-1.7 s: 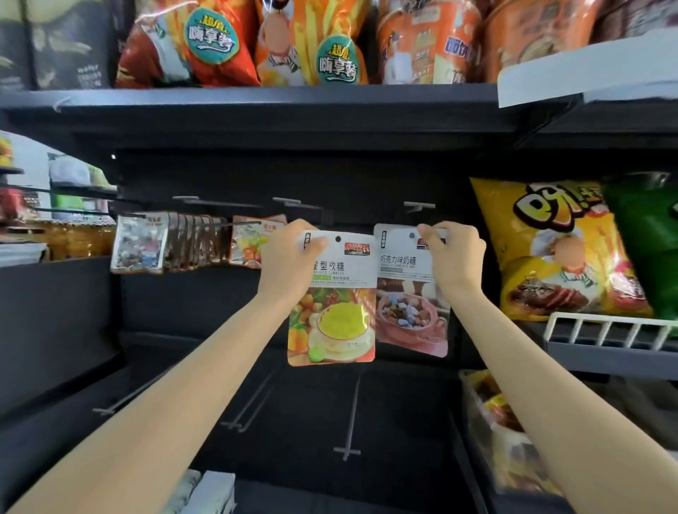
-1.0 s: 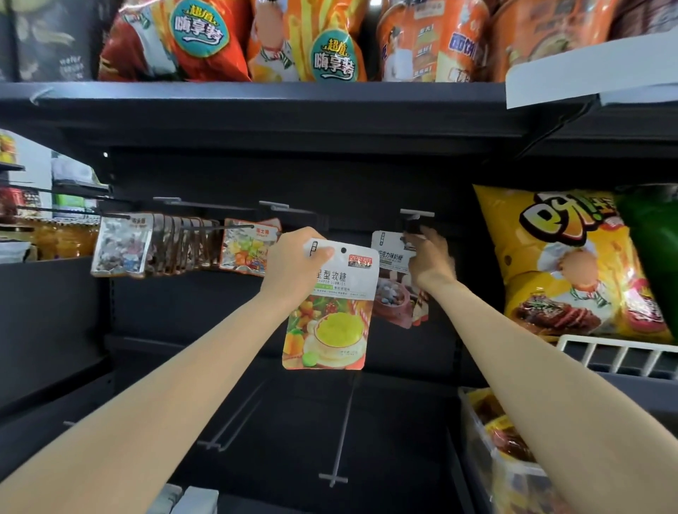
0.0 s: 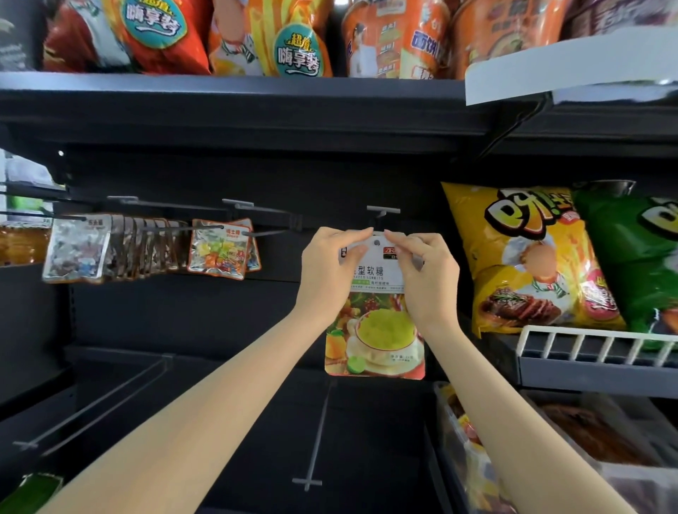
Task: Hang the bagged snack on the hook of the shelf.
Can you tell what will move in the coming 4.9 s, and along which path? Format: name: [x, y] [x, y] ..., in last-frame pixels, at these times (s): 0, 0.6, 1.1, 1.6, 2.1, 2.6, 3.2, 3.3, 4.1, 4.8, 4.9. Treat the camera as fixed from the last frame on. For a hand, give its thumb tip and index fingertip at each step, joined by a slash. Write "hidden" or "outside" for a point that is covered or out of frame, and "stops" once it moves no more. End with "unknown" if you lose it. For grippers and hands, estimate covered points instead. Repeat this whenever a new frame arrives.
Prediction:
green gummy candy pouch: [376, 305] [372, 280] [371, 278] stops
left hand: [362, 242]/[367, 220] [360, 270]/[368, 224] [336, 261]/[340, 240] outside/[3, 362] outside outside outside outside outside outside outside
right hand: [400, 245]/[391, 228] [377, 277]/[391, 227] [364, 282]/[362, 253] [48, 355]/[36, 351] outside outside outside outside outside outside outside

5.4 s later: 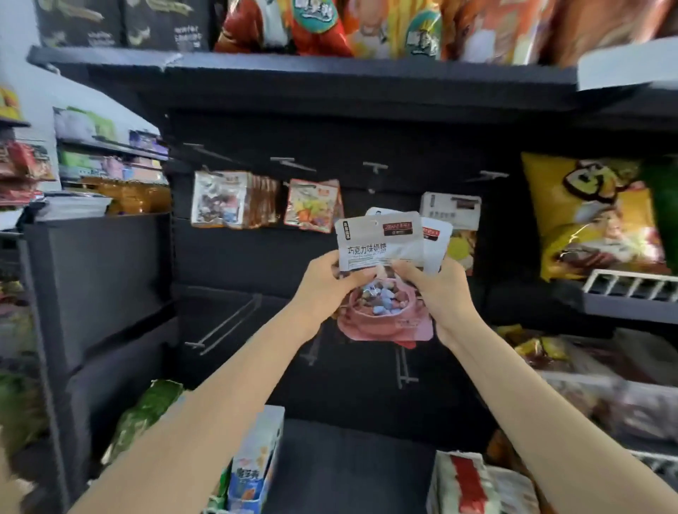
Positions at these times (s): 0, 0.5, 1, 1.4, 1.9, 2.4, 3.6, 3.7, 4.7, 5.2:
pink chocolate candy pouch: [382, 278] [459, 255] [446, 242] [443, 231] [443, 237] [511, 245] [478, 231] [480, 230] hidden hidden
green gummy candy pouch: [429, 254] [493, 261] [475, 252] [464, 245] [455, 235] hidden hidden hidden hidden hidden
left hand: [375, 271]/[369, 255] [410, 226]/[406, 234] [401, 206]/[390, 213] [401, 197]/[388, 200] [404, 205]/[392, 209] [458, 215]/[453, 185] [438, 239]/[448, 193] [437, 237]/[447, 193] [127, 318]/[134, 316] outside
right hand: [391, 262]/[394, 257] [505, 213]/[487, 230] [499, 209]/[494, 231] [483, 219]/[488, 202] [461, 228]/[469, 204] [494, 214]/[494, 186] [460, 210]/[478, 198] [456, 212]/[476, 198] [164, 309]/[151, 309] outside

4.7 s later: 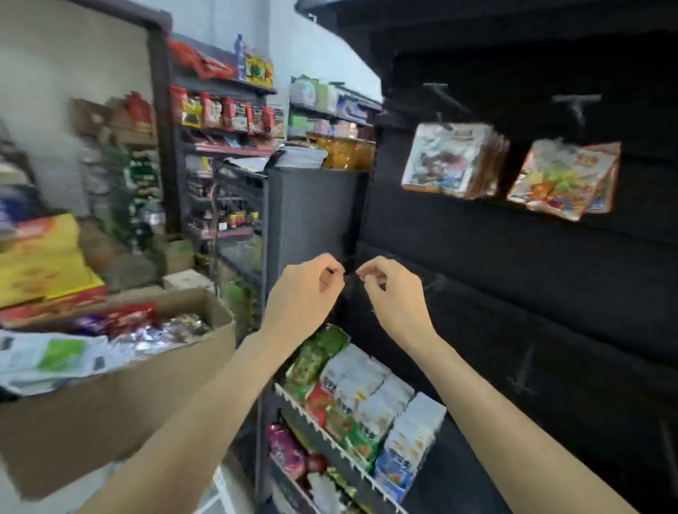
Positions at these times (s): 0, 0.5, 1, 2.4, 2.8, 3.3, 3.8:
white candy pouch with brown panel: hidden hidden [64, 392] [129, 280] [247, 262] [547, 296] outside
green gummy candy pouch: [51, 357] [51, 357] [48, 353] [122, 274] [231, 257] [499, 252] outside
left hand: [338, 275]/[343, 274] [111, 326]/[115, 328] [58, 373]/[46, 336] [115, 255]/[128, 248] [257, 234]/[241, 241] [539, 221]/[511, 244] outside
right hand: [370, 275]/[357, 271] [162, 322]/[155, 324] [95, 367]/[100, 342] [165, 261]/[153, 265] [268, 225]/[265, 232] [604, 233]/[599, 243] outside

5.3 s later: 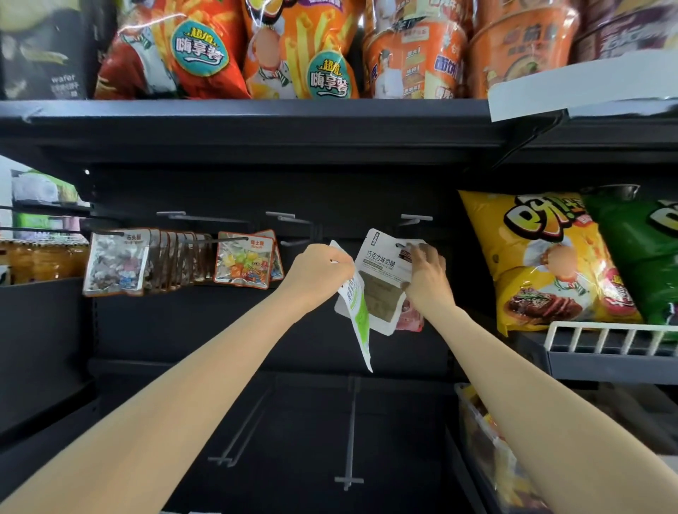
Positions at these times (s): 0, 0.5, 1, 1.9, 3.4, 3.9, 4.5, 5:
white candy pouch with brown panel: [381, 282] [392, 294] hidden hidden hidden hidden hidden hidden
green gummy candy pouch: [355, 306] [411, 280] [410, 300] [399, 289] hidden hidden hidden hidden
left hand: [346, 266]/[356, 273] [385, 231]/[395, 248] [395, 284]/[402, 240] [386, 292]/[394, 250] outside outside outside outside
right hand: [407, 282]/[409, 244] [402, 262]/[396, 253] [435, 259]/[435, 231] [412, 287]/[413, 244] outside outside outside outside

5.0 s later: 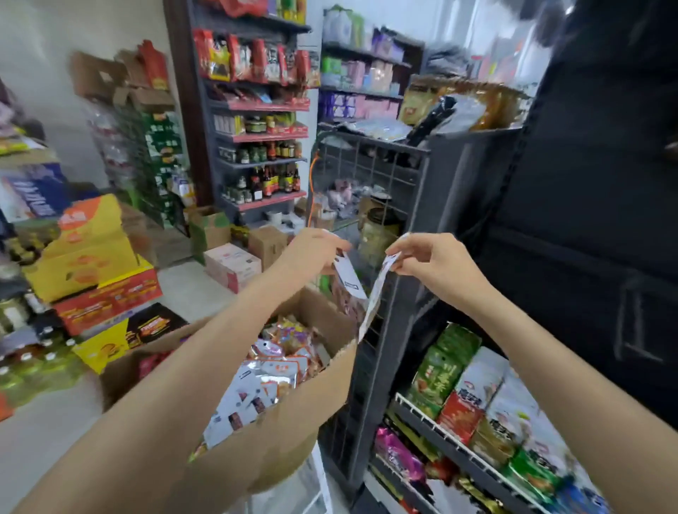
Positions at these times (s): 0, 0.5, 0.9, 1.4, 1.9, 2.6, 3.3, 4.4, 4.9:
pink chocolate candy pouch: [375, 297] outside outside hidden hidden hidden hidden hidden hidden
pink chocolate candy pouch: [345, 284] outside outside hidden hidden hidden hidden hidden hidden
left hand: [341, 252]/[348, 253] outside outside unknown
right hand: [397, 264]/[386, 260] outside outside unknown

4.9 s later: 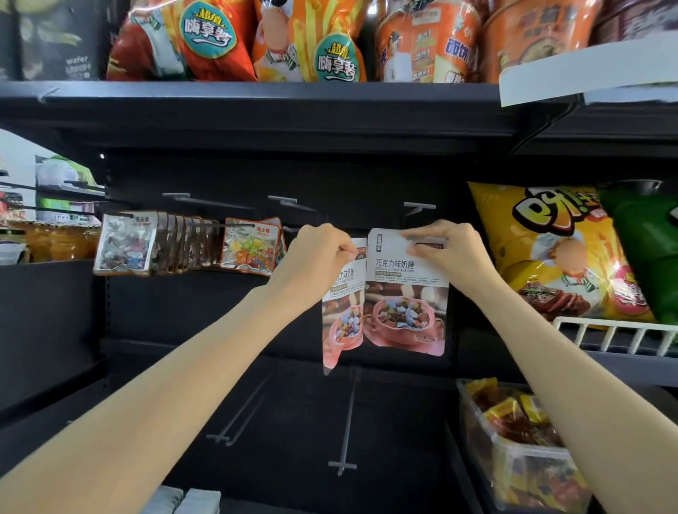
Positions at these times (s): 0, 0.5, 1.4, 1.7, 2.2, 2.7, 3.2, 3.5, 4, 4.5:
pink chocolate candy pouch: [344, 303] [362, 309] [413, 290] [402, 281] [402, 279] hidden hidden hidden hidden hidden
left hand: [347, 247]/[351, 261] [370, 256]/[378, 257] [390, 246]/[397, 221] [384, 260]/[397, 221] [293, 270]/[298, 259] outside outside outside outside outside
right hand: [407, 246]/[402, 228] [429, 243]/[418, 223] [426, 237]/[424, 221] [420, 262]/[421, 229] [319, 279]/[312, 270] outside outside outside outside outside

